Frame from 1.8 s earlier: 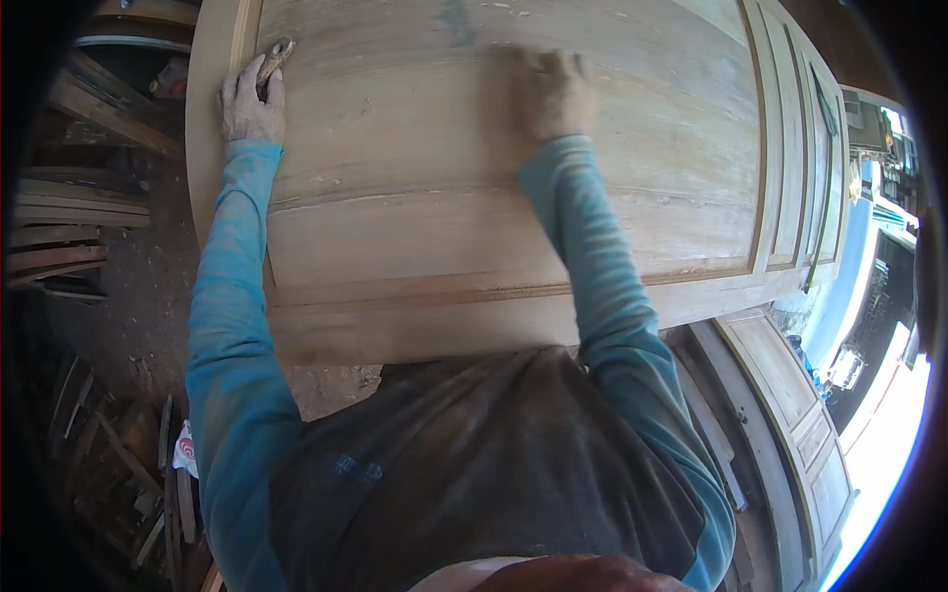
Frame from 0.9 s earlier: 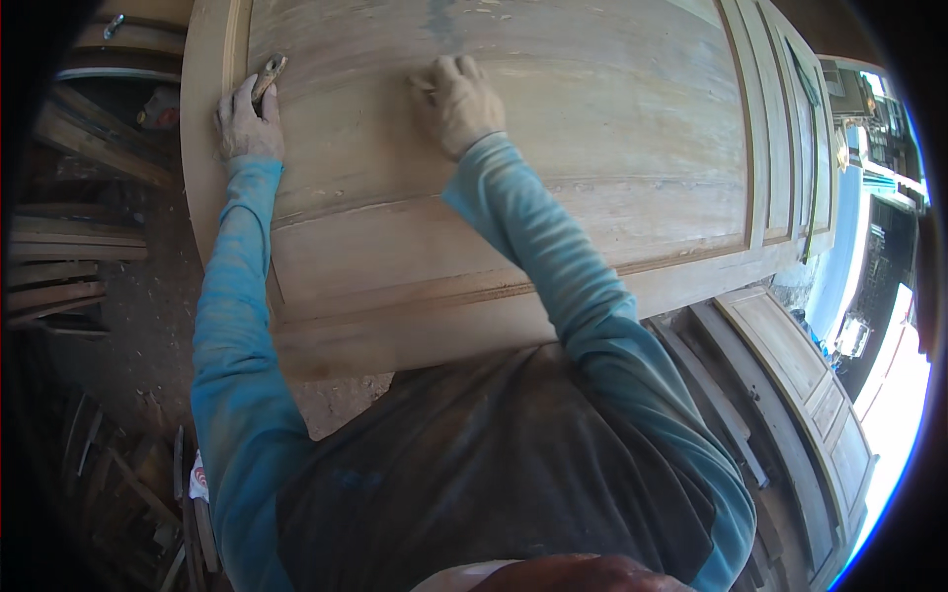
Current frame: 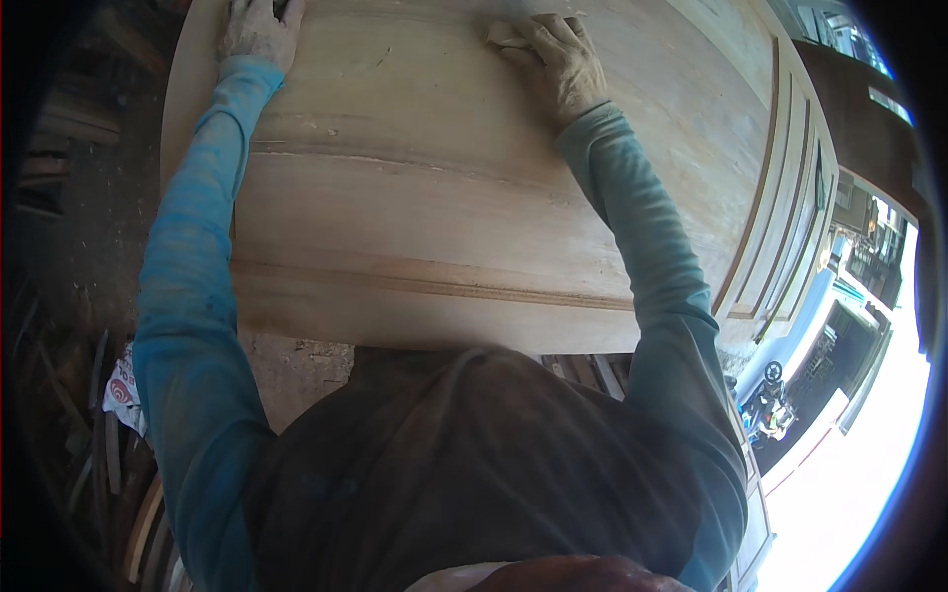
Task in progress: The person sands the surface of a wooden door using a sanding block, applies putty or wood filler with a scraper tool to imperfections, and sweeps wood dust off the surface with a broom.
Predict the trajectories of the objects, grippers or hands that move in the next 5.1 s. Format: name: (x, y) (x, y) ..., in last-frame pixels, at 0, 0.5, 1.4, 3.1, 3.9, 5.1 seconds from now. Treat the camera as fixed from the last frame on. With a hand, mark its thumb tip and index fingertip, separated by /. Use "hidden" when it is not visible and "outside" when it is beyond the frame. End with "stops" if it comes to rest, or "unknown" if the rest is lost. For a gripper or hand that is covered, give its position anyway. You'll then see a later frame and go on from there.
folded brown sandpaper block: (510, 37) (446, 28) (596, 74) (698, 147) (740, 214) (615, 167)
metal putty scraper with wooden handle: (280, 6) outside (248, 2) outside stops
left hand: outside outside outside (255, 2)/outside (259, 1)/outside outside
right hand: (526, 53)/(527, 27) (472, 36)/(451, 6) (603, 96)/(606, 70) (714, 157)/(716, 149) (745, 210)/(742, 221) (655, 190)/(665, 179)

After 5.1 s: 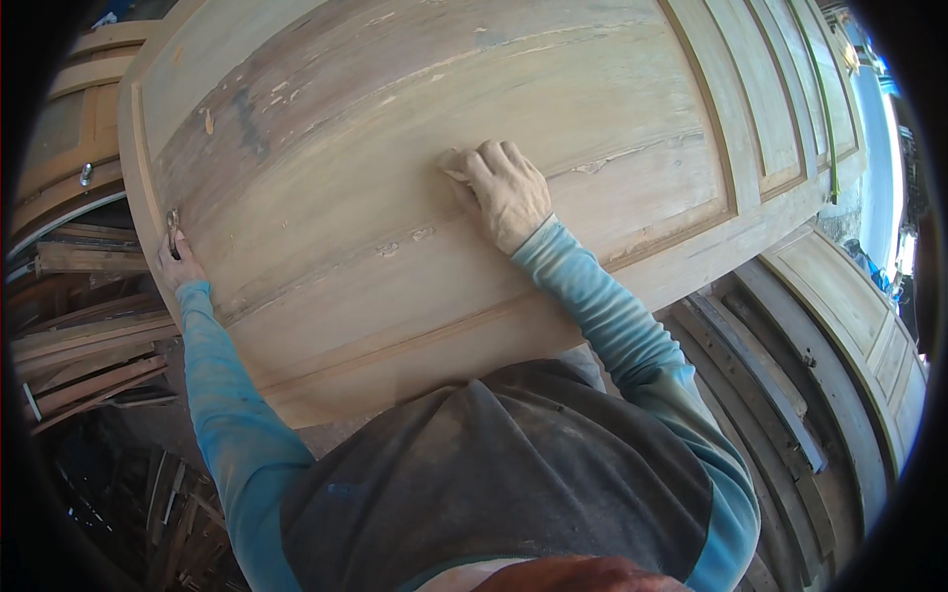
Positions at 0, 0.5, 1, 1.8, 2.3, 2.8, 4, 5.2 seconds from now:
folded brown sandpaper block: (455, 164) (315, 150) (459, 66) (578, 177) (715, 169) (353, 254) (295, 194) (255, 121)
metal putty scraper with wooden handle: (173, 232) (176, 223) (203, 400) (189, 356) (187, 356) (206, 371) (220, 399) (113, 92)
left hand: (179, 233)/(166, 235) (184, 225)/(170, 227) (203, 381)/(194, 388) (193, 353)/(191, 360) (199, 352)/(195, 356) (214, 374)/(212, 376) (219, 400)/(221, 398) (113, 105)/(114, 96)
right hand: (525, 146)/(522, 128) (336, 162)/(328, 150) (453, 80)/(462, 70) (572, 196)/(577, 186) (706, 157)/(721, 169) (364, 265)/(366, 247) (282, 200)/(308, 189) (246, 118)/(264, 124)

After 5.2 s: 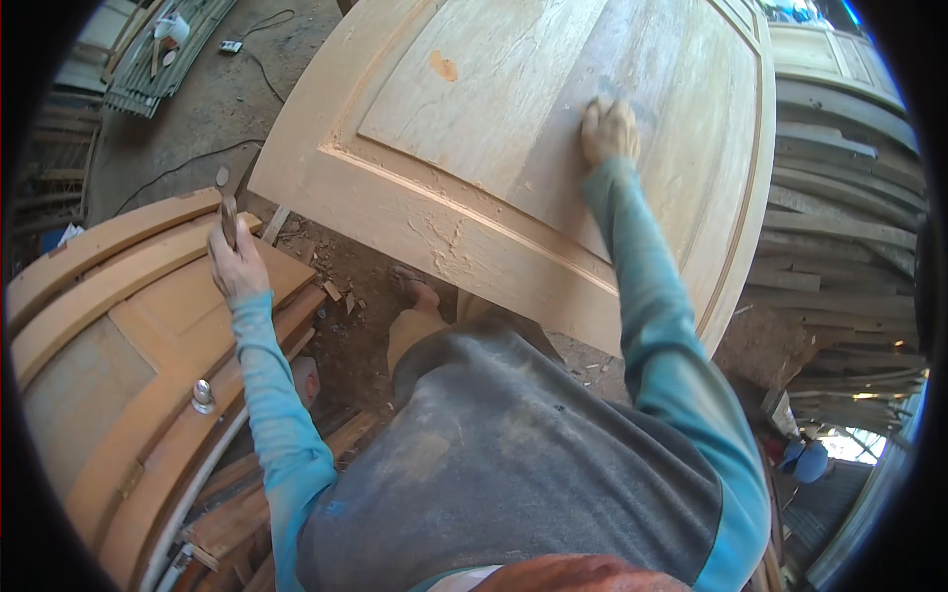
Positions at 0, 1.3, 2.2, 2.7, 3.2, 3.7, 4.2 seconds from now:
folded brown sandpaper block: (603, 105) (566, 114) (599, 83) (626, 71) (622, 74) (615, 73) (592, 79)
metal putty scraper with wooden handle: (228, 204) (269, 111) (272, 106) (280, 99) (277, 101) (270, 107) (268, 110)
left hand: (245, 219)/(230, 213) (282, 106)/(272, 116) (286, 104)/(275, 112) (288, 101)/(279, 109) (286, 99)/(275, 105) (277, 107)/(268, 115) (279, 106)/(267, 115)
right hand: (595, 104)/(608, 107) (561, 110)/(569, 108) (596, 77)/(606, 77) (610, 80)/(620, 79) (607, 83)/(619, 88) (603, 82)/(613, 82) (584, 86)/(597, 87)

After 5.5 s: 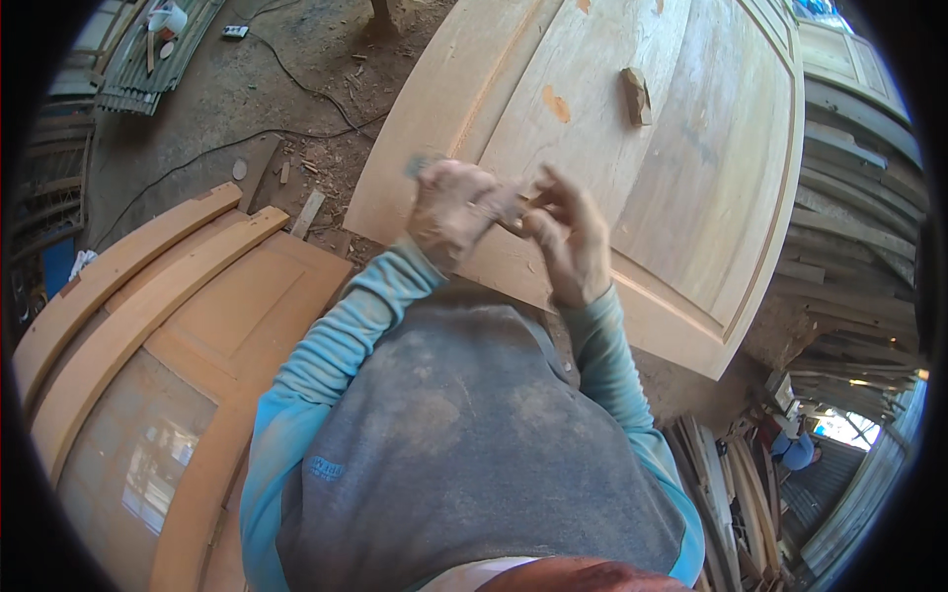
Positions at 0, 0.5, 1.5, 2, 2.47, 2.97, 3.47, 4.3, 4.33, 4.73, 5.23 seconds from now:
metal putty scraper with wooden handle: (481, 195) (562, 203) (569, 157) (555, 133) (552, 127) (552, 140) (562, 120) (584, 84) (582, 87) (551, 115) (583, 45)
left hand: (497, 208)/(511, 175) (483, 151)/(488, 96) (456, 52)/(437, 50) (456, 51)/(436, 49) (460, 53)/(438, 51) (459, 56)/(439, 52) (458, 50)/(439, 53) (440, 86)/(432, 82) (430, 102)/(426, 97) (307, 208)/(312, 208) (351, 63)/(358, 63)
right hand: (532, 209)/(556, 163) (563, 244)/(577, 211) (562, 188)/(571, 165) (544, 169)/(557, 144) (541, 163)/(555, 140) (546, 157)/(559, 141) (550, 156)/(560, 144) (567, 103)/(583, 95) (564, 105)/(581, 96) (528, 139)/(553, 121) (572, 57)/(582, 51)

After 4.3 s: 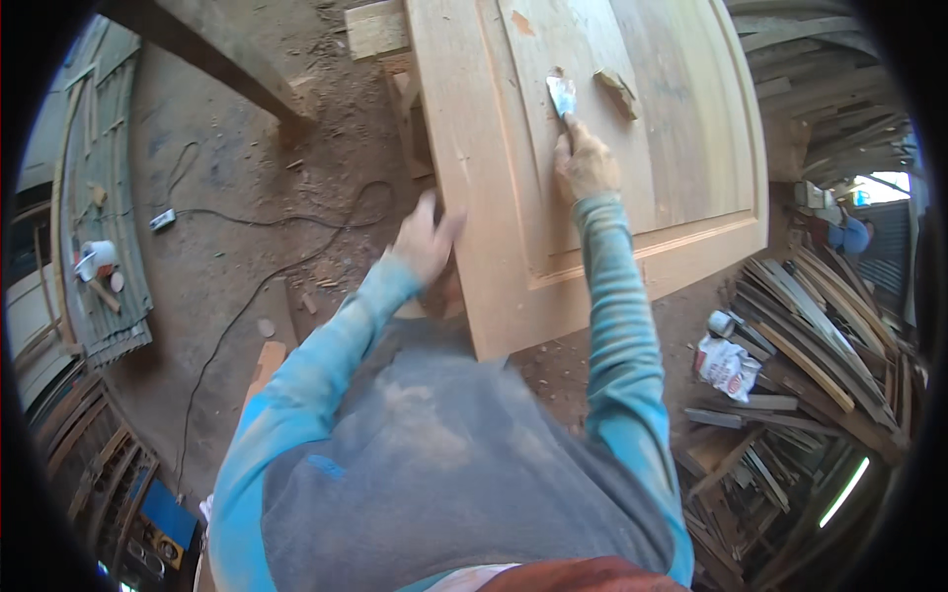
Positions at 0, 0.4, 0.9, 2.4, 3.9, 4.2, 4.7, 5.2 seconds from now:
metal putty scraper with wooden handle: (566, 110) (562, 155) (538, 64) (519, 64) (529, 32) (524, 22) (536, 40) (412, 22)
left hand: (466, 213)/(441, 199) (423, 357)/(420, 350) (362, 221)/(359, 211) (389, 11)/(387, 11) (390, 12)/(381, 19) (390, 12)/(382, 18) (392, 13)/(381, 21) (429, 21)/(445, 39)
right hand: (563, 137)/(567, 117) (560, 190)/(566, 159) (540, 86)/(538, 70) (519, 93)/(522, 65) (549, 30)/(536, 35) (545, 22)/(535, 28) (556, 37)/(553, 44) (428, 55)/(437, 33)

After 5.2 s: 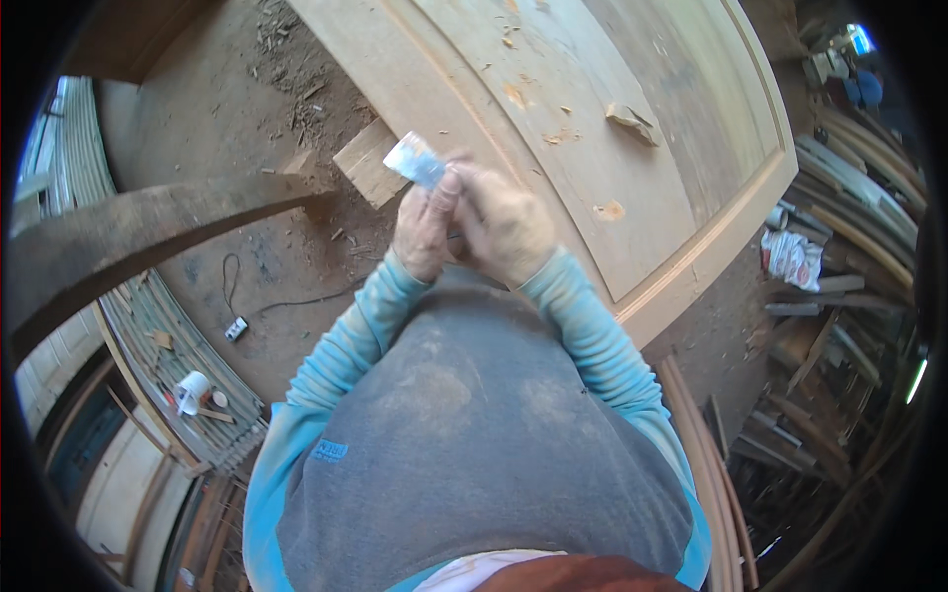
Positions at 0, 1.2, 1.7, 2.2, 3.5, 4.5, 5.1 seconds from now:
folded brown sandpaper block: (631, 123) (624, 236) (630, 201) (626, 226) (625, 248) (609, 242) (551, 147)
metal putty scraper with wooden handle: (427, 170) (327, 115) (329, 117) (332, 114) (331, 113) (333, 116) (352, 119)
left hand: (447, 175)/(464, 165) (335, 113)/(331, 130) (342, 113)/(333, 133) (342, 114)/(337, 121) (345, 122)/(346, 118) (350, 117)/(342, 132) (356, 114)/(355, 135)
right hand: (463, 206)/(458, 174) (618, 241)/(630, 235) (618, 192)/(629, 189) (613, 221)/(626, 213) (615, 252)/(628, 244) (599, 241)/(611, 235) (528, 140)/(544, 131)

